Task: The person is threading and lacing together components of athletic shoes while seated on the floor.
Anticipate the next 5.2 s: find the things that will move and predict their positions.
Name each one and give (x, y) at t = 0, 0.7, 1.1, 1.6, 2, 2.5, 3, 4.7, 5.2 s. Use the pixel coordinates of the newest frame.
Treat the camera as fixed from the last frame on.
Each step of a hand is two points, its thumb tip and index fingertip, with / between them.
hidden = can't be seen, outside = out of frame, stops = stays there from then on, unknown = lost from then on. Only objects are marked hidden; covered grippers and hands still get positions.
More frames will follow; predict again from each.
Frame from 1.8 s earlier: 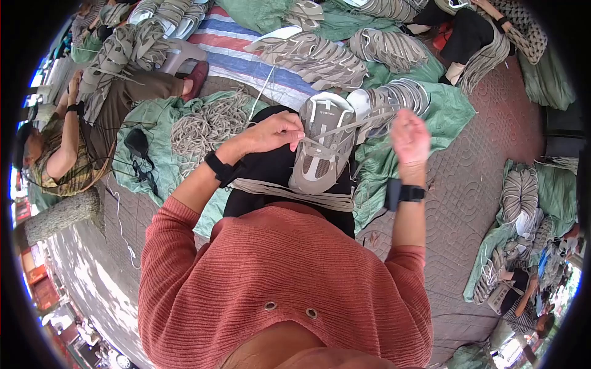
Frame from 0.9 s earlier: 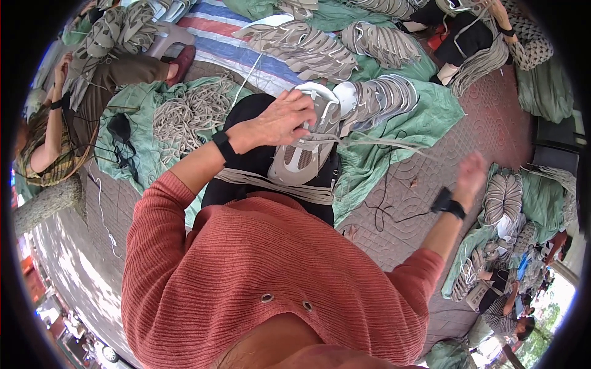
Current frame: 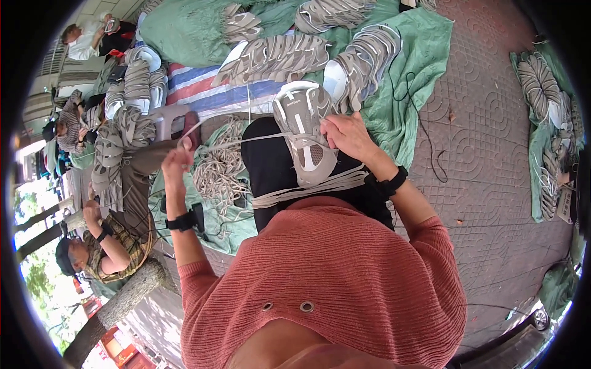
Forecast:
flat grey shoelace: (272, 137) (321, 140) (324, 140) (319, 140) (319, 140) (293, 126) (255, 122) (265, 126) (249, 126)
left hand: (185, 147)/(188, 151) (311, 127)/(311, 122) (317, 132)/(321, 125) (312, 130)/(313, 129) (313, 132)/(317, 127) (165, 75)/(164, 72) (64, 147)/(64, 149) unknown
right hand: (328, 126)/(328, 131) (330, 137)/(334, 147) (332, 130)/(336, 143) (331, 128)/(325, 110) (331, 129)/(329, 115) (331, 126)/(331, 116) (326, 124)/(326, 116) (329, 124)/(326, 117) (316, 120)/(313, 117)

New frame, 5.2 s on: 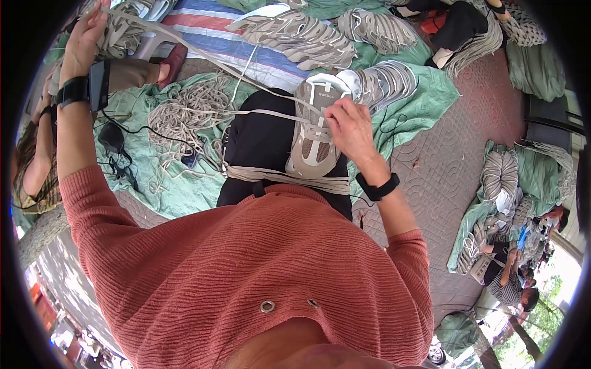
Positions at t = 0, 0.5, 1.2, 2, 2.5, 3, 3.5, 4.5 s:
grey and white shoe upper: (317, 126) (316, 129) (316, 129) (318, 131) (325, 133) (332, 132) (343, 132) (332, 130)
flat grey shoelace: (272, 93) (284, 136) (341, 131) (308, 125) (310, 125) (312, 126) (356, 123) (297, 110)
left hand: (99, 15)/(105, 0) (83, 62)/(83, 66) (290, 104)/(290, 103) (300, 118)/(297, 121) (296, 128)/(299, 118) (295, 123)/(290, 120) (299, 128)/(294, 130) (183, 62)/(188, 66)
right hand: (329, 119)/(330, 115) (345, 144)/(336, 133) (468, 191)/(468, 185) (314, 116)/(311, 112) (306, 119)/(307, 117) (317, 108)/(318, 109) (482, 142)/(482, 141) (347, 120)/(343, 122)

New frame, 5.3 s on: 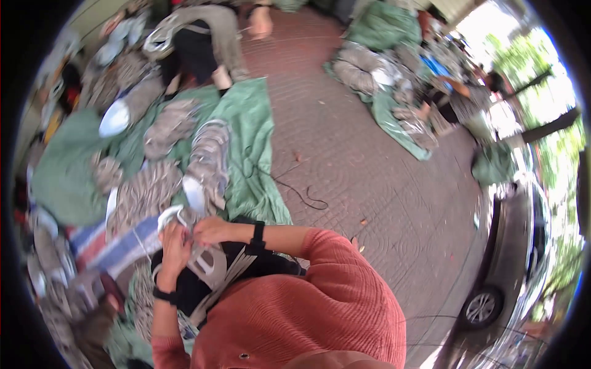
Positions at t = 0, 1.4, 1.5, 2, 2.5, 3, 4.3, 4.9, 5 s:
grey and white shoe upper: (198, 249) (197, 244) (194, 246) (191, 247) (196, 242) (188, 246) (192, 247) (180, 253) (180, 253)
flat grey shoelace: (196, 243) (161, 242) (158, 245) (158, 252) (170, 247) (174, 245) (165, 247) (181, 261) (193, 242)
right hand: (199, 241)/(201, 246) (204, 228)/(198, 221) (200, 228)/(194, 222) (212, 261)/(212, 257) (203, 210)/(195, 211) (201, 227)/(193, 230) (193, 225)/(187, 227) (192, 263)/(192, 264) (208, 199)/(199, 197)

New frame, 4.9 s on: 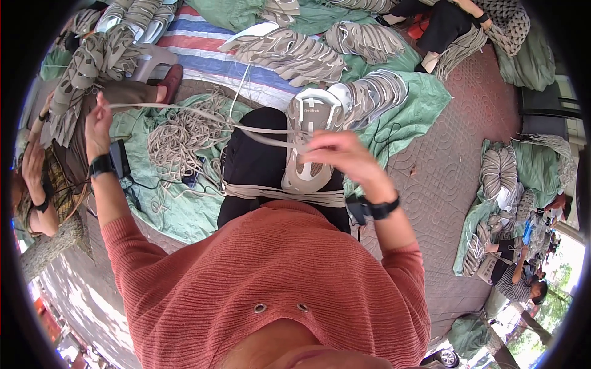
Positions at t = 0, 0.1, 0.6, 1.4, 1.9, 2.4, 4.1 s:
flat grey shoelace: (277, 137) (310, 138) (335, 136) (330, 134) (310, 136) stops
left hand: (97, 106)/(99, 95) (113, 118)/(114, 110) (241, 105)/(246, 103) (297, 131)/(295, 129) (292, 128)/(291, 127) (295, 145)/(291, 137) (296, 136)/(300, 124)
right hand: (310, 158)/(308, 158) (396, 145)/(392, 135) (466, 180)/(464, 177) (475, 173)/(471, 170) (312, 121)/(309, 113) (310, 130)/(309, 127) (320, 126)/(313, 105)

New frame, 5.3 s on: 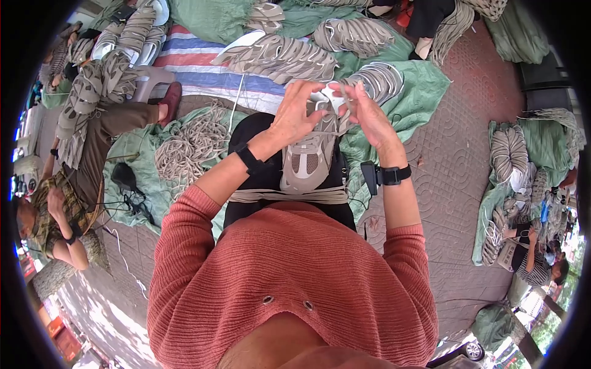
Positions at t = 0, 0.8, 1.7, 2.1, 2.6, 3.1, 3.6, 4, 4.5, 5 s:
flat grey shoelace: (319, 132) (320, 126) (328, 137) (283, 125) (308, 136) (307, 135) (306, 138) (306, 140) (304, 120) (272, 113)
left hand: (322, 112)/(323, 90) (327, 112)/(329, 109) (311, 122)/(308, 124) (176, 124)/(176, 139) (319, 124)/(324, 114) (314, 117)/(312, 114) (305, 129)/(306, 125) (308, 130)/(311, 127) (253, 66)/(256, 62) (91, 51)/(90, 54)
right hand: (359, 82)/(332, 89) (342, 103)/(336, 107) (449, 127)/(443, 125) (326, 125)/(325, 123) (325, 128)/(322, 124) (318, 126)/(316, 125) (322, 132)/(323, 136) (319, 133)/(319, 134) (324, 129)/(327, 119) (321, 125)/(322, 118)

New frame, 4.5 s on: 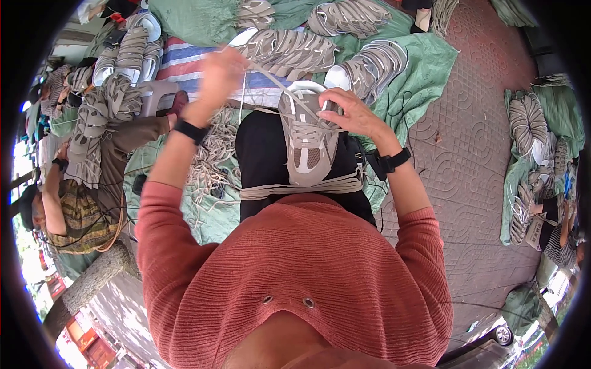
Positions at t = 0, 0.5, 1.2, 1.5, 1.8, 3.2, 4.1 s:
flat grey shoelace: (301, 111) (274, 109) (318, 142) (339, 119) (316, 123) (299, 127) (300, 130)
left hand: (240, 67)/(242, 62) (83, 89)/(83, 91) (274, 109)/(271, 94) (283, 118)/(281, 120) (166, 130)/(171, 128) (251, 83)/(258, 82) (281, 126)/(280, 125)
right hand: (323, 116)/(325, 106) (319, 113)/(320, 105) (409, 73)/(398, 73) (499, 157)/(496, 153) (481, 174)/(480, 168) (303, 91)/(305, 89) (302, 89)/(303, 92)

